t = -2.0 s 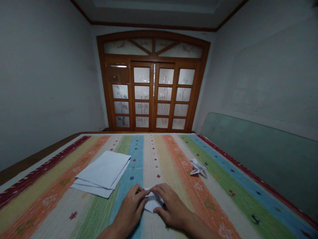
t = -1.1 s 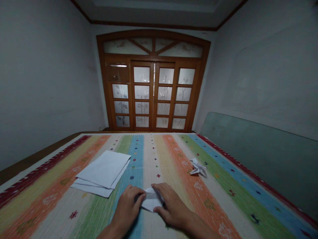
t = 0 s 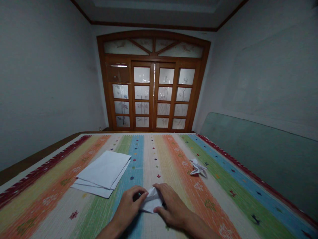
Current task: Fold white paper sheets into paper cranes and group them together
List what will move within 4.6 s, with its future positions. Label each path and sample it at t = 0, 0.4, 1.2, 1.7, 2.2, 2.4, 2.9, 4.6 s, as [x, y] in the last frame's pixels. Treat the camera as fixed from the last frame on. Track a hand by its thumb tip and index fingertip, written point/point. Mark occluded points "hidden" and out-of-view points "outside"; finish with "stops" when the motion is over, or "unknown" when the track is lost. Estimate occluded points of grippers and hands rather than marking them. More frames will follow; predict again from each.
partly folded white origami paper: [152, 200] [152, 203] [154, 210] [154, 211] [152, 209] [152, 209] [148, 203] [152, 200]
left hand: [148, 192]/[149, 197] [148, 195]/[150, 198] [149, 201]/[152, 198] [151, 200]/[151, 203] [146, 201]/[152, 199] [144, 202]/[153, 205] [142, 201]/[152, 197] [150, 228]/[152, 190]
right hand: [157, 212]/[153, 189] [158, 211]/[153, 189] [154, 200]/[155, 201] [155, 198]/[155, 202] [158, 201]/[154, 192] [158, 201]/[154, 201] [156, 206]/[151, 203] [160, 210]/[153, 210]

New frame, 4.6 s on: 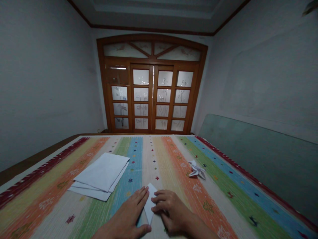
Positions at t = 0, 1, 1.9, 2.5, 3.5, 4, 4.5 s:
partly folded white origami paper: [150, 203] [149, 204] [150, 210] [150, 210] [150, 210] [150, 208] [149, 206]
left hand: [148, 232]/[150, 193] [148, 229]/[151, 195] [145, 203]/[150, 198] [144, 202]/[149, 203] [141, 205]/[145, 203] [143, 206]/[145, 201] [143, 206]/[142, 201]
right hand: [159, 213]/[151, 213] [154, 207]/[149, 208] [156, 204]/[151, 194] [157, 201]/[152, 202] [157, 204]/[156, 211] [162, 203]/[158, 204] [157, 203]/[158, 201]

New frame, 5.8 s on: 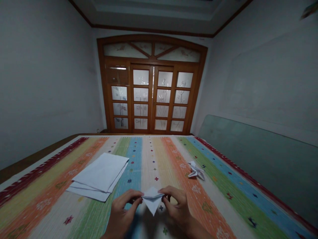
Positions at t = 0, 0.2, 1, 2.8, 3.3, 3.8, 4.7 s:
partly folded white origami paper: [153, 199] [152, 197] [149, 204] [149, 204] [149, 203] [150, 207] [148, 203]
left hand: [142, 197]/[144, 198] [140, 197]/[144, 197] [142, 201]/[142, 199] [140, 214]/[154, 208] [135, 209]/[145, 208] [142, 215]/[149, 214] [145, 218]/[151, 213]
right hand: [162, 195]/[158, 196] [163, 195]/[156, 192] [156, 203]/[153, 193] unknown

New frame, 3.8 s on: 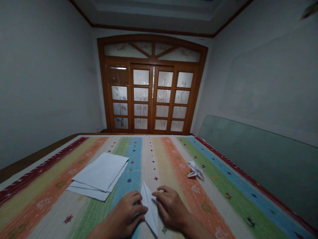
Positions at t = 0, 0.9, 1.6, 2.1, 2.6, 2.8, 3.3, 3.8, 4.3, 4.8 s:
left hand: [142, 215]/[149, 214] [145, 218]/[150, 212] [144, 206]/[149, 206] [143, 206]/[147, 209] [144, 210]/[145, 208] [145, 209]/[145, 209] [141, 208]/[146, 195] [140, 210]/[145, 193] [140, 210]/[145, 193] [144, 214]/[144, 200]
right hand: [160, 204]/[151, 196] [154, 215]/[151, 211] [155, 209]/[150, 205] [157, 207]/[152, 209] [150, 212]/[153, 208] [150, 211]/[153, 208] [157, 213]/[157, 199] [159, 212]/[156, 199] [159, 209]/[154, 200] [155, 207]/[149, 201]

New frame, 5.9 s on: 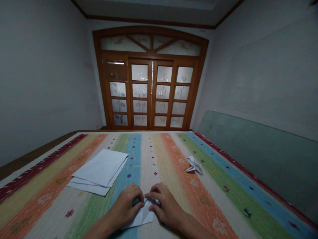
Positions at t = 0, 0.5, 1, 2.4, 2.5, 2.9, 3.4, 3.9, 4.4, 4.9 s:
partly folded white origami paper: [145, 212] [144, 212] [147, 211] [148, 208] [148, 208] [148, 210] [147, 210] [148, 209] stops
left hand: [141, 204]/[143, 206] [143, 203]/[143, 208] [144, 206]/[144, 208] [142, 211]/[145, 214] [141, 208]/[145, 212] [144, 202]/[146, 207] [141, 201]/[144, 204] [142, 204]/[143, 205] [141, 206]/[143, 205] [139, 206]/[143, 207]
right hand: [150, 210]/[144, 198] [149, 207]/[142, 204] [149, 208]/[145, 202] [152, 209]/[147, 210] [151, 206]/[147, 208] [154, 201]/[151, 204] [154, 200]/[152, 199] [152, 200]/[152, 198] [160, 197]/[162, 195] [164, 195]/[163, 193]

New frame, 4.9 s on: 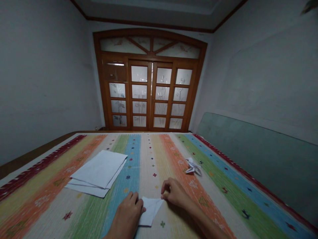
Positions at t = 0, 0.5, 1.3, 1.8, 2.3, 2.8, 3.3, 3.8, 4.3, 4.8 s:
partly folded white origami paper: [149, 210] [147, 212] [147, 191] [147, 191] [146, 197] [148, 199] [146, 199] [146, 199] [147, 198] [142, 197]
left hand: [138, 207]/[142, 209] [140, 208]/[143, 205] [140, 197]/[142, 202] [141, 197]/[141, 194] [135, 206]/[145, 199] [136, 205]/[147, 200] [144, 207]/[146, 212] [142, 202]/[146, 200] [139, 206]/[144, 208] [139, 216]/[147, 208]
right hand: [163, 197]/[162, 195] [152, 205]/[149, 202] [154, 197]/[152, 200] [153, 199]/[150, 199] [151, 203]/[151, 207] [152, 206]/[152, 209] [153, 211]/[152, 209] [152, 203]/[151, 203] [155, 204]/[154, 205] [152, 205]/[151, 208]

